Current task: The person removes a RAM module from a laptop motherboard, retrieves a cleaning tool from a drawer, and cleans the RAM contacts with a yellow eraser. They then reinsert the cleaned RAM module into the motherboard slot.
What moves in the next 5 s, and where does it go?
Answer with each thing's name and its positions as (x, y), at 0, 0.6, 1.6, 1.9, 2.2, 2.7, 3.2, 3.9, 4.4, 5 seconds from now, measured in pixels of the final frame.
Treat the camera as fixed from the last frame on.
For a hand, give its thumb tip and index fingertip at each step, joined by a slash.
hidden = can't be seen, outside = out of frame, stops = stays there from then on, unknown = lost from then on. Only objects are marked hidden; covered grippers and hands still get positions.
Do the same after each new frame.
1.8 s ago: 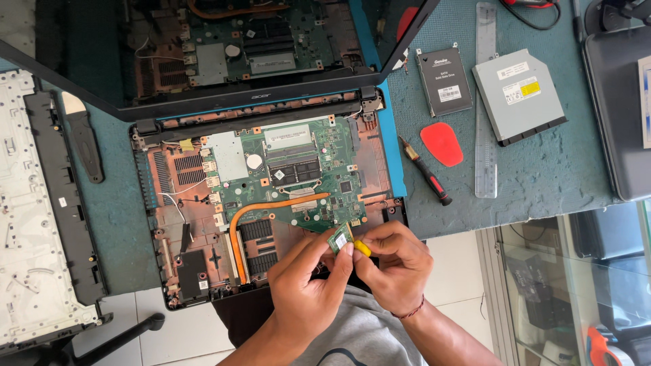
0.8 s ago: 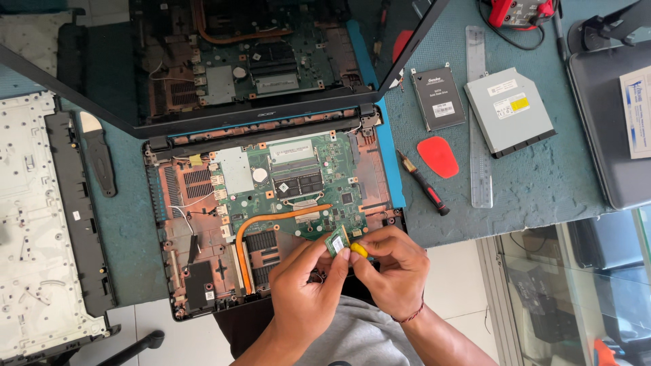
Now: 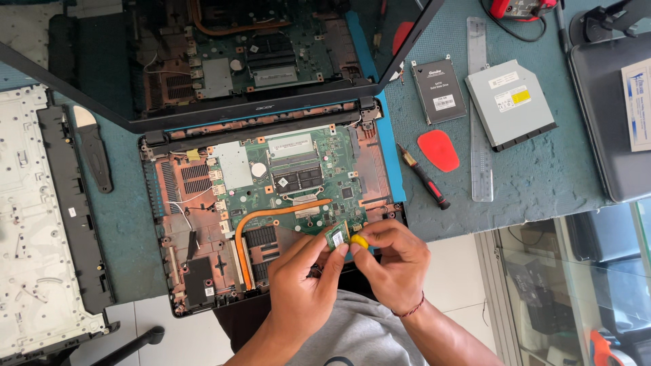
left hand: (342, 246)/(341, 228) (342, 248)/(343, 232) (346, 249)/(349, 228) (347, 248)/(351, 228) (346, 247)/(348, 229) (349, 251)/(352, 230) (346, 248)/(349, 232) (349, 250)/(354, 243) (348, 246)/(352, 236) (347, 245)/(338, 259)
right hand: (354, 242)/(364, 245) (354, 247)/(364, 247) (357, 242)/(368, 245) (358, 241)/(369, 242) (359, 244)/(371, 245) (360, 239)/(370, 239) (366, 240)/(378, 241) (360, 236)/(371, 238) (363, 232)/(371, 233) (363, 232)/(375, 234)

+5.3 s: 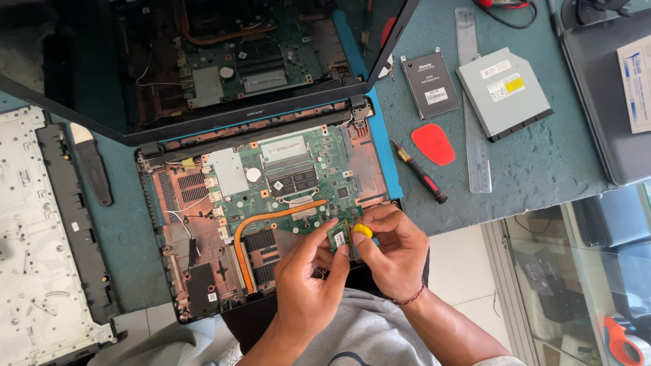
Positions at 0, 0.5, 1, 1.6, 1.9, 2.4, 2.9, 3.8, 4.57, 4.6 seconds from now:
green RAM module: (341, 239) (341, 237) (338, 240) (340, 241) (341, 242) (351, 253) (339, 238) (325, 231) (303, 229) (300, 230)
yellow eraser: (363, 231) (356, 233) (357, 234) (359, 231) (358, 231) (379, 223) (383, 228) (355, 250) (330, 293) (330, 296)
left hand: (344, 247)/(335, 221) (344, 248)/(336, 225) (342, 249)/(337, 227) (342, 250)/(337, 228) (344, 251)/(338, 230) (341, 260)/(347, 250) (333, 261)/(341, 239) (333, 244)/(321, 236) (312, 238)/(301, 240) (309, 239)/(297, 242)
right hand: (358, 233)/(370, 233) (353, 236)/(363, 234) (353, 236)/(363, 235) (355, 234)/(365, 231) (354, 233)/(362, 231) (374, 223)/(381, 223) (378, 229)/(387, 228) (351, 254)/(356, 245) (325, 294)/(323, 287) (325, 296)/(322, 289)

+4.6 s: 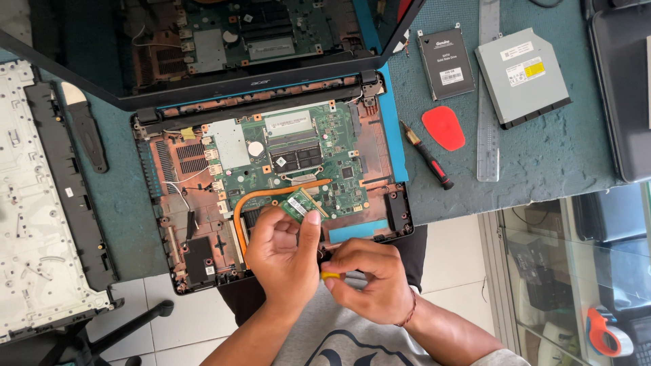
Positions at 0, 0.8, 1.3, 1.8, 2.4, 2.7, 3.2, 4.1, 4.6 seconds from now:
green RAM module: (303, 207) (308, 207) (298, 208) (315, 215) (316, 206) (319, 207) stops
yellow eraser: (331, 276) (351, 240) (322, 286) (364, 216) (354, 214) (351, 219) (348, 220) (351, 217) (347, 223)
left hand: (312, 217)/(300, 220) (320, 217)/(308, 209) (306, 218)/(293, 216) (324, 226)/(312, 213) (325, 214)/(313, 211) (329, 215)/(317, 209) (331, 218)/(314, 215) (329, 220)/(314, 220) (332, 222)/(318, 221)
right hand: (326, 276)/(323, 269) (351, 241)/(349, 231) (320, 293)/(323, 283) (366, 218)/(358, 204) (352, 219)/(349, 206) (347, 221)/(350, 210) (344, 222)/(350, 216) (348, 217)/(352, 213) (345, 222)/(347, 218)

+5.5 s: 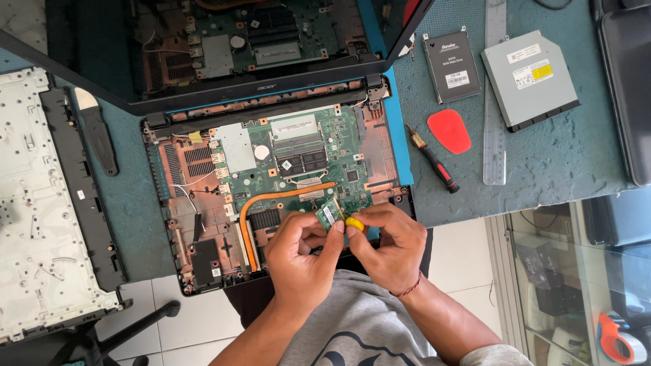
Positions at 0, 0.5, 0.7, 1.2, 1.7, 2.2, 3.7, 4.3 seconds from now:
green RAM module: (331, 215) (330, 212) (334, 212) (335, 212) (337, 213) (339, 217) (344, 224) (344, 222)
left hand: (339, 227)/(324, 229) (335, 226)/(323, 218) (337, 225)/(330, 217) (337, 225)/(331, 212) (341, 227)/(335, 216) (341, 229)/(335, 217) (348, 233)/(340, 225) (345, 234)/(340, 226)

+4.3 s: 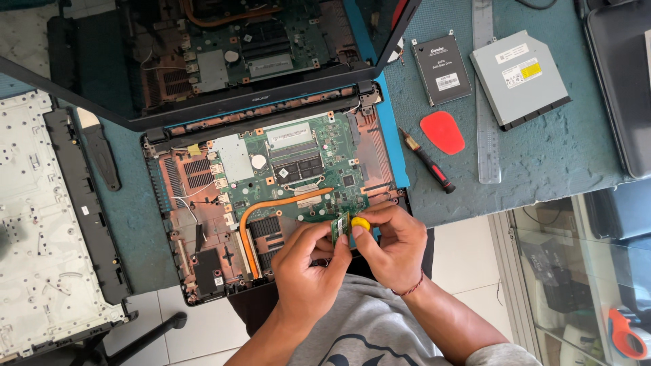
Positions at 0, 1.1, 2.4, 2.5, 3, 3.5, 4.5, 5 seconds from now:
green RAM module: (341, 226) (343, 228) (329, 229) (330, 228) (324, 226) (309, 231) (318, 227) (325, 228)
yellow eraser: (360, 224) (361, 222) (378, 220) (379, 220) (384, 233) (379, 239) (368, 253) (372, 254)
left hand: (343, 237)/(338, 229) (344, 238)/(339, 232) (333, 237)/(324, 225) (333, 236)/(331, 220) (327, 233)/(313, 199) (306, 233)/(305, 219) (320, 237)/(305, 214) (325, 240)/(311, 219)
right hand: (356, 224)/(361, 221) (357, 223)/(361, 218) (374, 223)/(381, 215) (379, 219)/(369, 214) (359, 229)/(362, 221) (321, 251)/(323, 252) (328, 246)/(333, 251) (332, 247)/(337, 252)

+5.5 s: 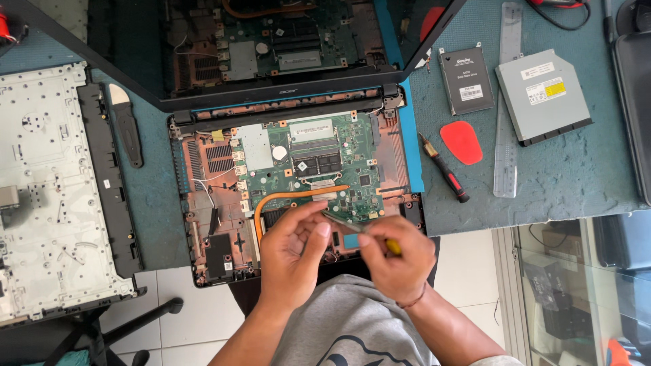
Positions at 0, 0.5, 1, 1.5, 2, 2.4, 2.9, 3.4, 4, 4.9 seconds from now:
green RAM module: (343, 222) (341, 219) (336, 216) (341, 212) (342, 213) (340, 212) (326, 206) (321, 199) (309, 201) (327, 210)
yellow eraser: (393, 246) hidden hidden hidden hidden (389, 212) (368, 227) (338, 264) (340, 271) (356, 222)
left hand: (327, 228)/(328, 204) (320, 220)/(320, 207) (315, 219)/(316, 205) (318, 214)/(320, 201) (321, 217)/(321, 202) (328, 224)/(329, 204) (332, 225)/(320, 221) (328, 215)/(315, 216) (316, 215)/(304, 218) (333, 226)/(320, 227)
right hand: (360, 235)/(369, 231) (367, 210)/(366, 217) (363, 207)/(362, 212) (368, 204)/(367, 208) (368, 205)/(367, 208) (391, 218)/(378, 192) (368, 231)/(389, 208) (341, 271)/(362, 247) (339, 278)/(363, 257) (350, 228)/(361, 219)

